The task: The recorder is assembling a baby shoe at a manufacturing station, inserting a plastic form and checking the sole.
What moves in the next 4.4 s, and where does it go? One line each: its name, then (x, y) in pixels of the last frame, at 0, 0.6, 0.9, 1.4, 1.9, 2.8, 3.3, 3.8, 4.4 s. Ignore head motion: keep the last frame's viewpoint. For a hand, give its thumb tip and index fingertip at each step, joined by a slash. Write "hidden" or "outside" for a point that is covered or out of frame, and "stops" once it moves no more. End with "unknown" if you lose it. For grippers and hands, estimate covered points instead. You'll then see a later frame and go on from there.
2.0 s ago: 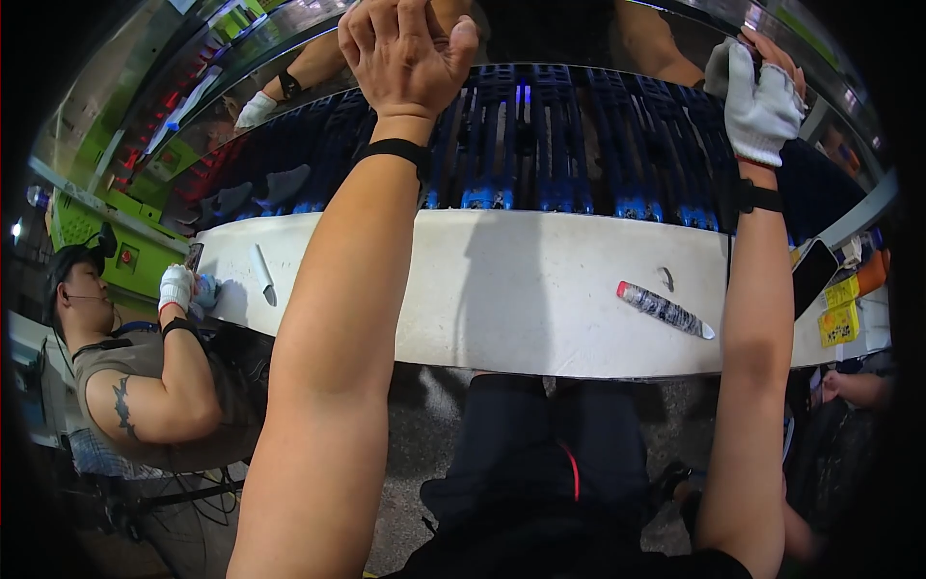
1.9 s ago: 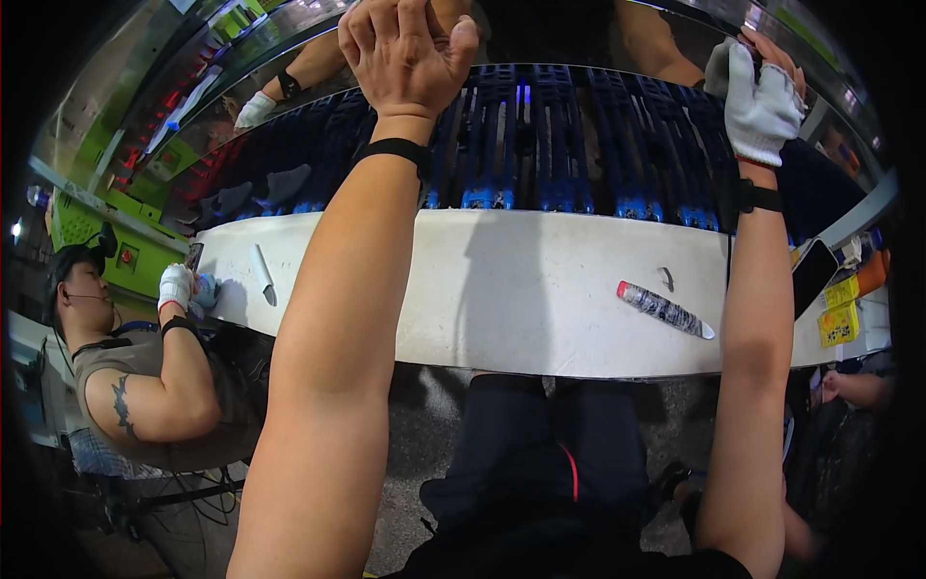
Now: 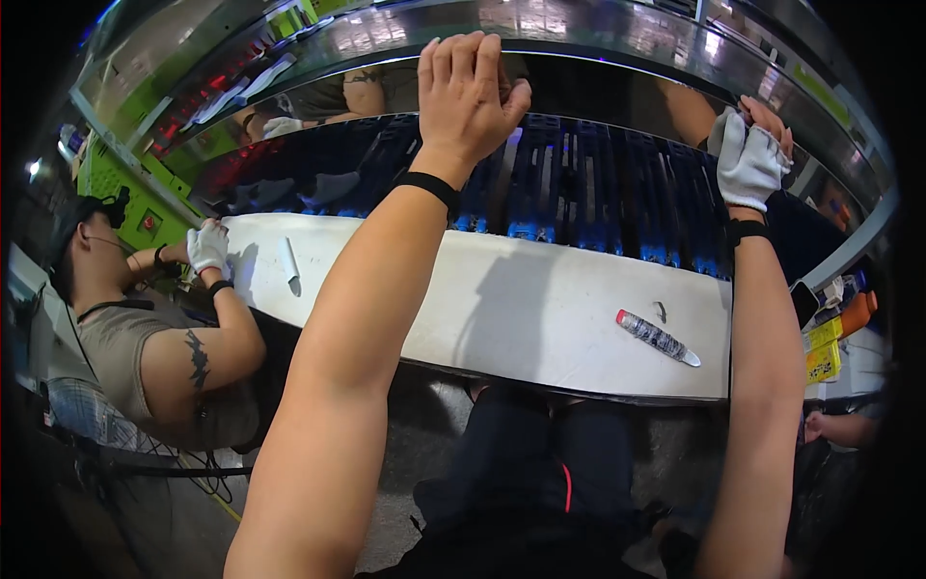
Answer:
light blue baby shoe upper on a form: (331, 188) (331, 188) (331, 188) (336, 192) (414, 184) (559, 312) stops
white and purple shoe sole: (269, 75) (269, 75) (269, 75) (269, 75) (269, 75) (269, 75) (269, 75) (275, 68) (326, 40)
tape-wrapped pointed tool with red end: (657, 337) (657, 337) (657, 337) (657, 337) (657, 337) (710, 320) (704, 326) stops
left hand: (522, 82)/(498, 39) (517, 97)/(492, 41) (473, 210)/(482, 186) (341, 191)/(322, 181) (402, 193)/(410, 174) (701, 577)/(765, 522) (256, 106)/(246, 98) (285, 77)/(281, 78) (332, 52)/(325, 53)
right hand: (731, 114)/(742, 96) (735, 89)/(751, 96) (676, 71)/(684, 50) unknown

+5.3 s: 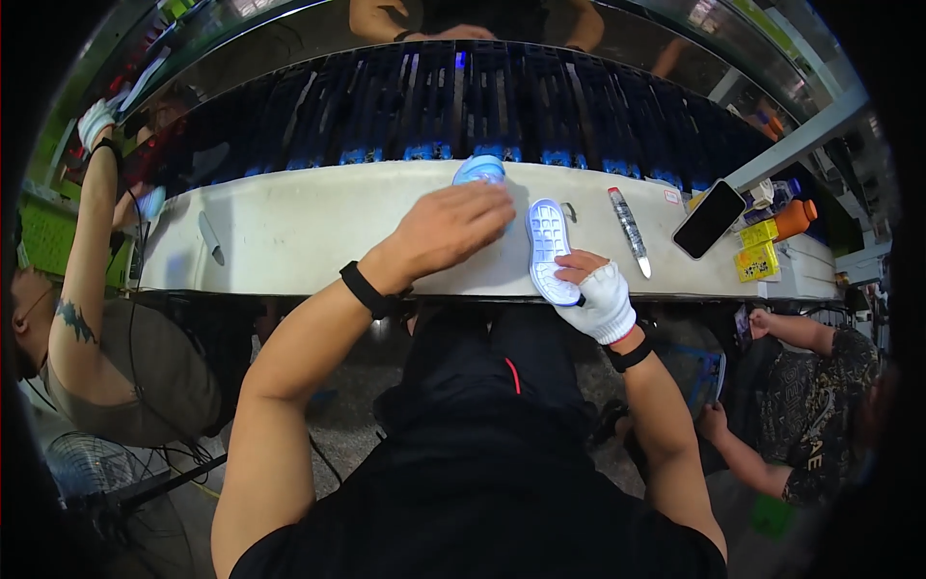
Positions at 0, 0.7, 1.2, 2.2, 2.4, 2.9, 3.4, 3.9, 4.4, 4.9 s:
light blue baby shoe upper on a form: (480, 177) (492, 261) (500, 272) (459, 280) (452, 280) (438, 282) (529, 290) (507, 296) (503, 301) (456, 273)
white and purple shoe sole: (550, 250) (512, 311) (510, 310) (466, 307) (458, 305) (449, 303) (543, 320) (518, 346) (520, 348) (484, 278)
left hand: (491, 242)/(514, 214) (480, 296)/(473, 282) (502, 323)/(474, 309) (467, 337)/(455, 256) (450, 324)/(439, 269) (436, 327)/(405, 271) (509, 328)/(511, 295) (505, 362)/(501, 343) (478, 336)/(470, 312) (458, 313)/(461, 246)
right hand: (561, 296)/(563, 272) (525, 329)/(528, 305) (502, 326)/(529, 309) (469, 327)/(488, 305) (475, 323)/(497, 303) (460, 314)/(483, 292) (507, 352)/(539, 276) (483, 370)/(510, 314) (492, 363)/(514, 331) (455, 310)/(467, 220)

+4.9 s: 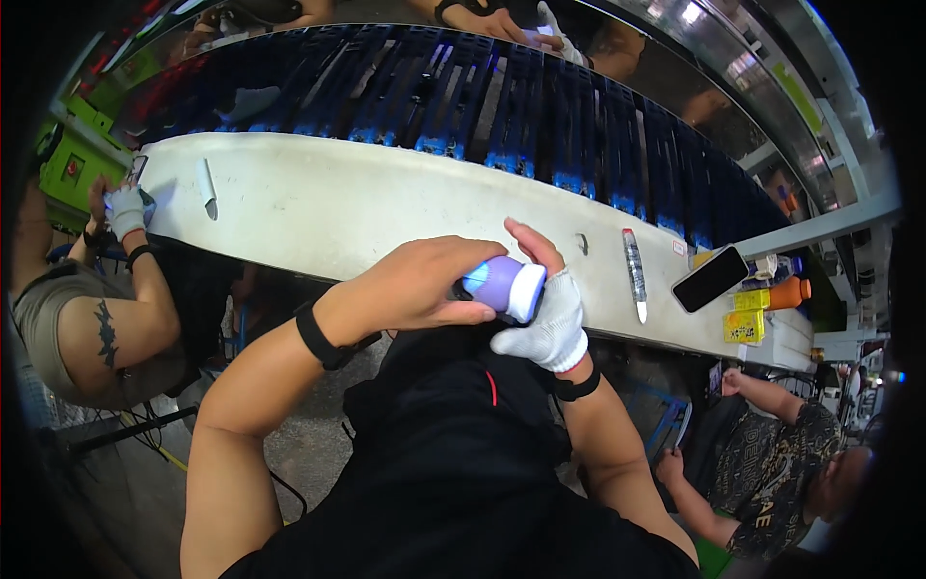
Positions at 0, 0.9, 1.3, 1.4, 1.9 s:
light blue baby shoe upper on a form: (492, 281) (554, 288) (486, 315) (473, 306) (455, 307)
white and purple shoe sole: (527, 292) (568, 289) (486, 344) (478, 337) (473, 333)
left hand: (484, 319)/(500, 256) (542, 313)/(536, 262) (474, 383)/(498, 274) (468, 373)/(478, 278) (446, 338)/(443, 275)
right hand: (490, 317)/(516, 233) (586, 260)/(566, 220) (496, 342)/(519, 290) (490, 338)/(511, 295) (473, 347)/(494, 307)

